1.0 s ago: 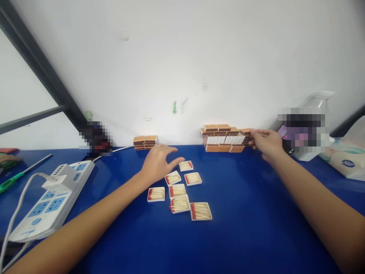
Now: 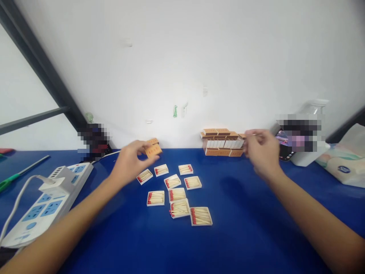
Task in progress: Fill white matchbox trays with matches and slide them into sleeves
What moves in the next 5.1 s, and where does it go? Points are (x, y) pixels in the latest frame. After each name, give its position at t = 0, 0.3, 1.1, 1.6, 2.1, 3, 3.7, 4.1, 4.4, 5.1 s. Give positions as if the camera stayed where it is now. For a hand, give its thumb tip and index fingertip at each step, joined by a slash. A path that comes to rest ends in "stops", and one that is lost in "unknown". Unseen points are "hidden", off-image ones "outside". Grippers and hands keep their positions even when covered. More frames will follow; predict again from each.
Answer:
white tray of matches: hidden hidden (167, 179) (157, 160) (144, 164) (143, 164) (142, 166) (144, 166) (140, 168) (140, 168)
white tray of matches: (145, 177) (145, 177) (145, 177) (145, 177) (145, 177) (145, 177) (139, 176) (142, 184) stops
orange matchbox sleeve: (153, 150) (176, 176) (177, 176) (254, 129) (259, 136) (261, 136) (256, 137) stops
left hand: (157, 155)/(151, 146) (178, 181)/(179, 170) (177, 186)/(177, 169) (160, 166)/(158, 153) (147, 168)/(148, 159) (146, 167)/(147, 163) (143, 170)/(145, 164) (147, 170)/(147, 160) (143, 172)/(144, 162) (143, 170)/(141, 171)
right hand: (244, 134)/(244, 135) (176, 180)/(179, 178) (185, 173)/(189, 183) (259, 132)/(260, 135) (269, 140)/(264, 143) (261, 140)/(261, 137) (257, 139)/(264, 131) unknown

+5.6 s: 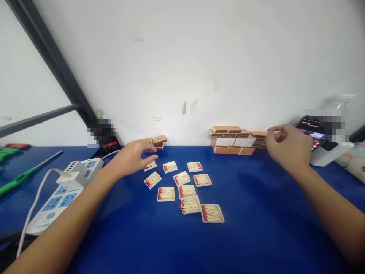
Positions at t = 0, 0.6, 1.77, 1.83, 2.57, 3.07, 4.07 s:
white tray of matches: hidden hidden (185, 165) (189, 169) (168, 155) (152, 170) (152, 182)
orange matchbox sleeve: (160, 139) (164, 134) (233, 136) (257, 127) (257, 132) (258, 131) (255, 131)
left hand: (158, 156)/(158, 154) (166, 140)/(164, 135) (188, 174)/(186, 160) (190, 179)/(190, 164) (166, 161)/(169, 151) (153, 176)/(154, 167) (152, 149)/(151, 143)
right hand: (270, 136)/(267, 134) (259, 135)/(258, 135) (244, 139)/(247, 145) (262, 133)/(263, 137) (256, 134)/(268, 132) (253, 134)/(265, 132) (261, 133)/(264, 133)

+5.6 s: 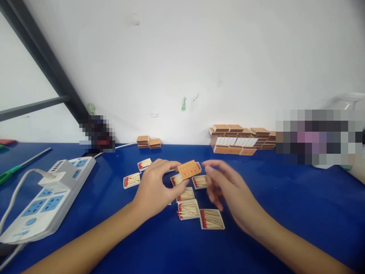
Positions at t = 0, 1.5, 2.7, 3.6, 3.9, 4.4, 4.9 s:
white tray of matches: hidden (186, 179) (187, 180) (187, 175) (189, 177) (196, 183) (210, 191)
orange matchbox sleeve: (189, 170) (195, 173) (200, 174) (285, 118) (282, 122) (276, 129) (276, 129)
left hand: (185, 178)/(184, 167) (192, 185)/(187, 169) (193, 186)/(187, 175) (190, 182)/(184, 169) (193, 186)/(183, 171) (197, 194)/(191, 177) (187, 184)/(182, 159)
right hand: (203, 166)/(203, 166) (205, 165)/(213, 178) (206, 166)/(220, 180) (284, 123)/(293, 127) unknown

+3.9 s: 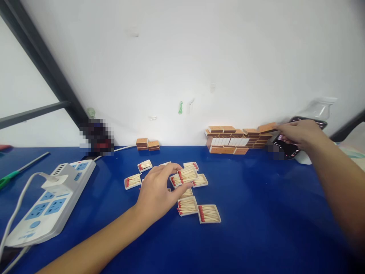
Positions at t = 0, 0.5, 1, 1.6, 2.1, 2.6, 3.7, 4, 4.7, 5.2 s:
white tray of matches: (188, 175) (194, 180) (207, 186) (208, 195) stops
white tray of matches: hidden hidden hidden hidden hidden hidden (181, 167) (181, 168) (185, 172) (192, 182)
orange matchbox sleeve: (268, 124) (264, 130) (262, 131) (262, 131) (262, 131) (262, 131) (262, 131) hidden hidden hidden
orange matchbox sleeve: (142, 141) (142, 141) (142, 141) (141, 142) (152, 141) (189, 168) (223, 144) (257, 126) (253, 129) (253, 129)
left hand: (191, 184)/(182, 171) (196, 191)/(189, 176) (186, 183)/(181, 159) (141, 145)/(142, 140) (154, 147)/(151, 140) (188, 177)/(187, 164) (184, 174)/(181, 162) (184, 174)/(180, 162) (187, 179)/(184, 162) (195, 191)/(193, 169)

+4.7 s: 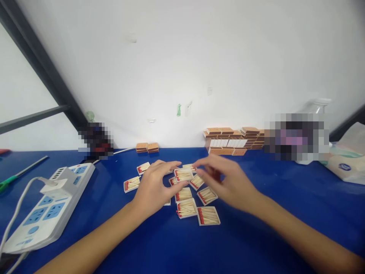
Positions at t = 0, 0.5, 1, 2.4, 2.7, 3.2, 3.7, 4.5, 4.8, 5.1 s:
white tray of matches: (184, 174) (191, 184) (192, 177) (216, 169) stops
loose matchstick: hidden hidden hidden (164, 190) (188, 180) (222, 160) hidden hidden hidden hidden
left hand: (186, 181)/(183, 164) (194, 193)/(192, 171) (187, 191)/(182, 159) (163, 184)/(163, 189) (188, 179)/(185, 181) (166, 165)/(168, 162) (137, 165)/(134, 165) (138, 180)/(133, 183) (136, 179)/(135, 181) (138, 181)/(137, 181)
right hand: (201, 169)/(196, 167) (192, 183)/(194, 188) (196, 183)/(192, 174) (218, 164)/(219, 165) (195, 182)/(191, 179) (216, 160)/(221, 164) (219, 162)/(219, 164) (216, 171)/(216, 169) stops

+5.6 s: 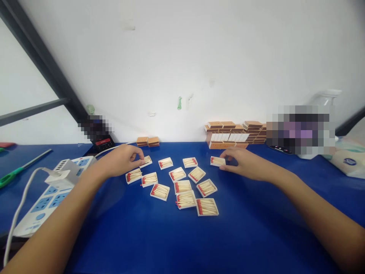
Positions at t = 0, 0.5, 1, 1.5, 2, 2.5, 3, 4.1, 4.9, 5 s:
white tray of matches: (218, 161) (214, 169) stops
white tray of matches: hidden hidden hidden (175, 174) (186, 172) (173, 153) (170, 149) (167, 154) stops
orange matchbox sleeve: (153, 139) (153, 139) (161, 140) (185, 170) (194, 168) (246, 123) hidden (265, 122) stops
left hand: (144, 163)/(141, 165) (151, 149)/(150, 146) (163, 148)/(161, 141) (188, 176)/(188, 165) (191, 181)/(187, 166) (172, 160)/(169, 151) (170, 154)/(167, 148) (141, 142)/(141, 138) (144, 145)/(145, 141) (144, 145)/(145, 141)
right hand: (220, 166)/(220, 162) (218, 167)/(217, 163) (217, 156)/(216, 156) (198, 163)/(196, 169) (198, 162)/(207, 175) (249, 128)/(257, 133) unknown

